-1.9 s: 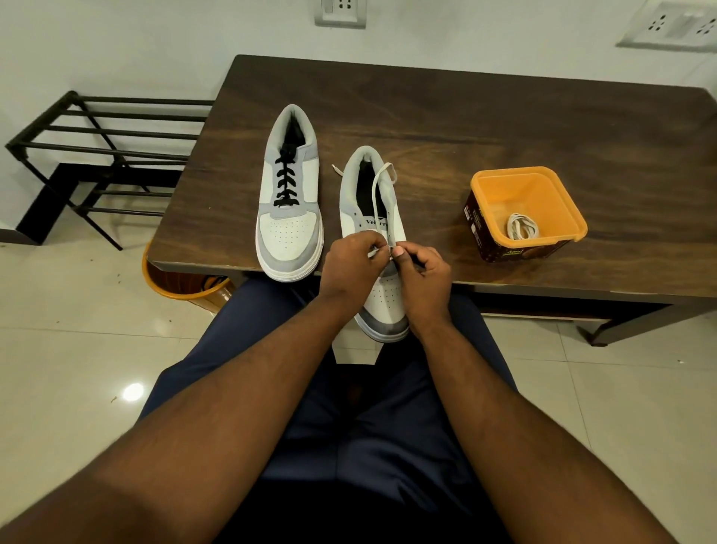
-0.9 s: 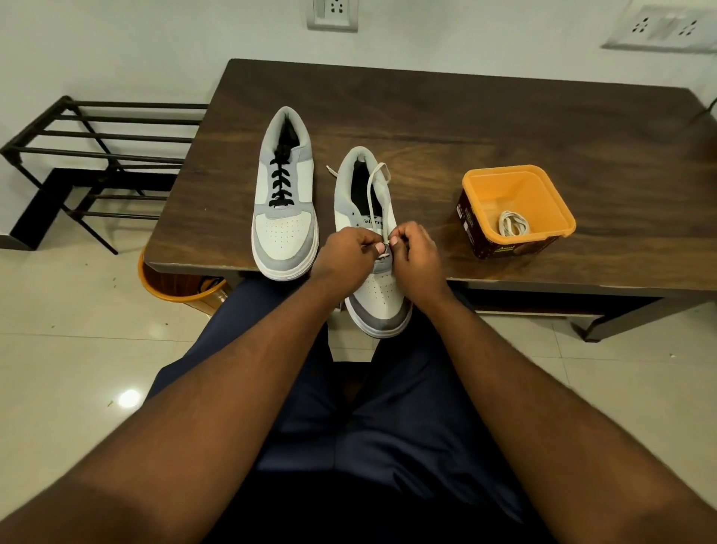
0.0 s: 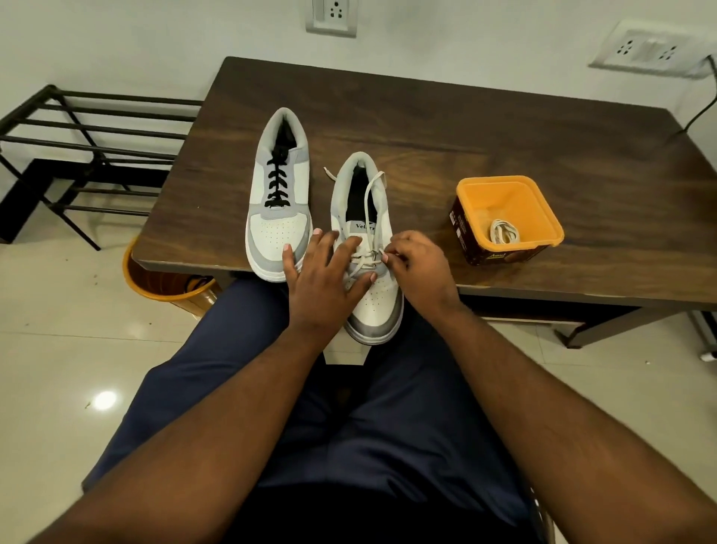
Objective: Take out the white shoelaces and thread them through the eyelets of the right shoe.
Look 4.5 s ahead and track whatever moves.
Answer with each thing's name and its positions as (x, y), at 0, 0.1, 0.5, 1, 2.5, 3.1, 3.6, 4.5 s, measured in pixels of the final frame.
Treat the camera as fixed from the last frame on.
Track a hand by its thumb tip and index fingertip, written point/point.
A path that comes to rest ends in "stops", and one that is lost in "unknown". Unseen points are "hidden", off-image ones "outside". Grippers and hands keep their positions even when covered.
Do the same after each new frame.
white shoelace: (371, 247) (374, 250) (372, 250) (374, 248) (366, 243) (370, 247) (359, 260) (360, 253)
left hand: (372, 273)/(355, 240) (372, 271)/(353, 241) (372, 270)/(352, 240) (373, 270)/(353, 242) (368, 269)/(351, 236) (378, 240)/(378, 235) (348, 245)/(348, 257) (339, 220)/(343, 215)
right hand: (388, 253)/(385, 251) (413, 223)/(408, 223) (386, 253)/(381, 234) (395, 233)/(388, 210) (360, 196)/(352, 194) (382, 228)/(371, 219) (355, 252)/(349, 229) (371, 246)/(370, 252)

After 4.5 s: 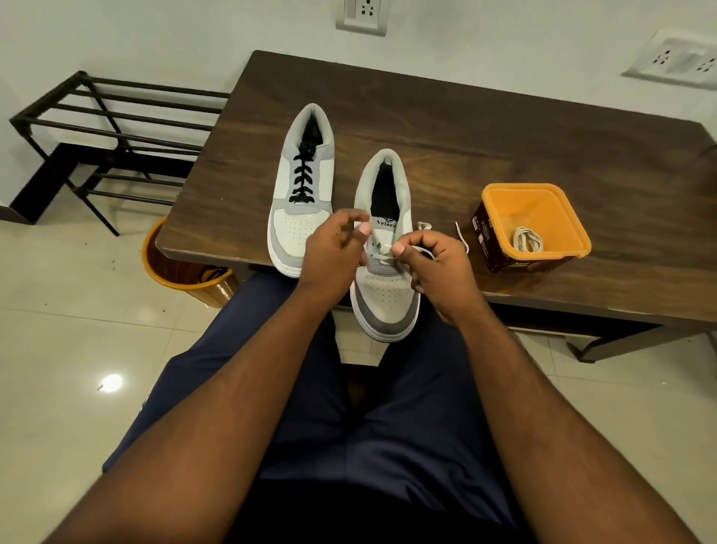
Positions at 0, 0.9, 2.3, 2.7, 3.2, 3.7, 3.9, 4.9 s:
white shoelace: (384, 254) (376, 253) (374, 246) (376, 247) (380, 250) (377, 250) (383, 255) (366, 248)
left hand: (366, 219)/(369, 214) (363, 252)/(365, 240) (311, 231)/(304, 207) (298, 224)/(298, 222) (331, 240)/(339, 243) (314, 240)/(318, 242) (358, 225)/(362, 222) (330, 230)/(336, 232)
right hand: (396, 247)/(395, 253) (384, 242)/(377, 249) (381, 262)/(394, 243) (381, 262)/(395, 244) (409, 252)/(404, 246) (415, 248)/(411, 243) (411, 260)/(406, 243) (388, 255)/(387, 259)

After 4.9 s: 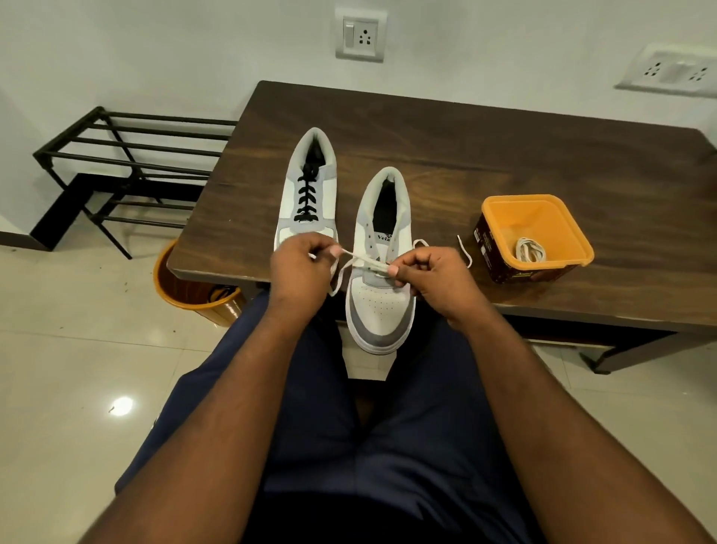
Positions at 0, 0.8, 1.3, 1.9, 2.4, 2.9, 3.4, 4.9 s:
white shoelace: (370, 262) (384, 251) (379, 261) (396, 256) (398, 255) (405, 254) (407, 244) (405, 246)
left hand: (334, 247)/(340, 248) (375, 237)/(371, 243) (373, 232)/(372, 241) (387, 237)/(390, 245) (392, 240)/(392, 249) (380, 260)/(376, 245) stops
right hand: (391, 269)/(390, 272) (402, 243)/(399, 234) (384, 250)/(395, 246) (395, 258)/(394, 252) (404, 250)/(398, 252) (416, 241)/(423, 225) (447, 204)/(448, 205) (428, 222)/(431, 214)

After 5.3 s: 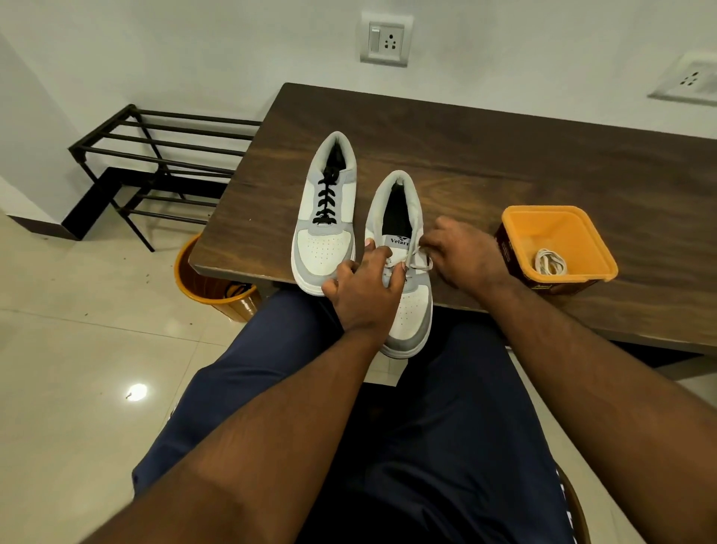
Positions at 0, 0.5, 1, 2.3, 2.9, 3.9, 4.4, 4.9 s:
white shoelace: (414, 262) (416, 269) (409, 271) (401, 280) (391, 284) (400, 268) (393, 261) (392, 267)
left hand: (397, 264)/(387, 254) (393, 261)/(391, 237) (382, 258)/(412, 274) (385, 270)/(376, 245) (382, 276)/(371, 247) (380, 245)/(373, 233) (380, 247)/(383, 257) (379, 259)/(382, 257)
right hand: (422, 243)/(417, 240) (421, 284)/(437, 257) (404, 263)/(400, 270) (416, 279)/(410, 244) (392, 280)/(388, 269) (410, 255)/(407, 248) (398, 247)/(393, 244) (395, 254)/(389, 256)

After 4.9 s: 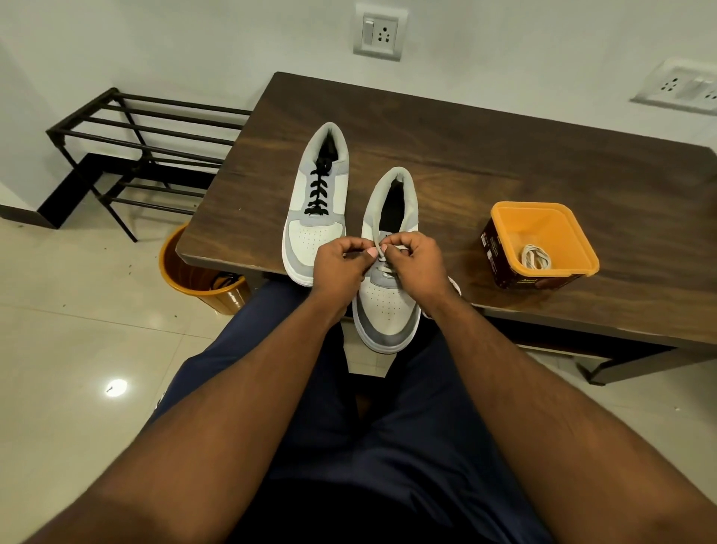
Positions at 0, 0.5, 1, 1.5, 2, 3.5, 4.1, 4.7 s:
white shoelace: (383, 259) (384, 252) (389, 253) (392, 262) (390, 257) (389, 258) (393, 246) (394, 249)
left hand: (371, 251)/(374, 249) (302, 224)/(290, 208) (315, 237)/(325, 226) (375, 250)/(379, 245) (371, 249)/(379, 252) (357, 251)/(360, 255) (403, 199)/(412, 196) (360, 231)/(365, 239)
right hand: (386, 246)/(380, 248) (404, 241)/(398, 229) (403, 248)/(396, 238) (409, 255)/(408, 249) (406, 253)/(404, 249) (421, 252)/(399, 242) (401, 253)/(383, 253) (420, 252)/(415, 254)

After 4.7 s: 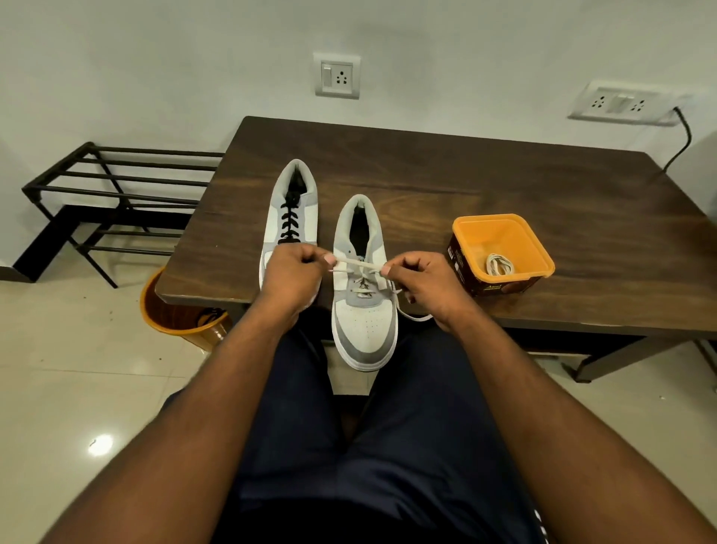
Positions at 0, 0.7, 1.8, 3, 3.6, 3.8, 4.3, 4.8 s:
left hand: (329, 257)/(334, 263) (341, 279)/(345, 274) (341, 252)/(354, 256) (371, 255)/(371, 254) (369, 256)/(359, 252) (369, 257)/(355, 255) (362, 258)/(351, 260) (363, 259)/(349, 261)
right hand: (385, 270)/(382, 273) (381, 277)/(378, 277) (361, 261)/(366, 269) (374, 258)/(373, 267) (394, 236)/(401, 231) (375, 263)/(378, 239) (419, 235)/(419, 237) (372, 261)/(371, 259)

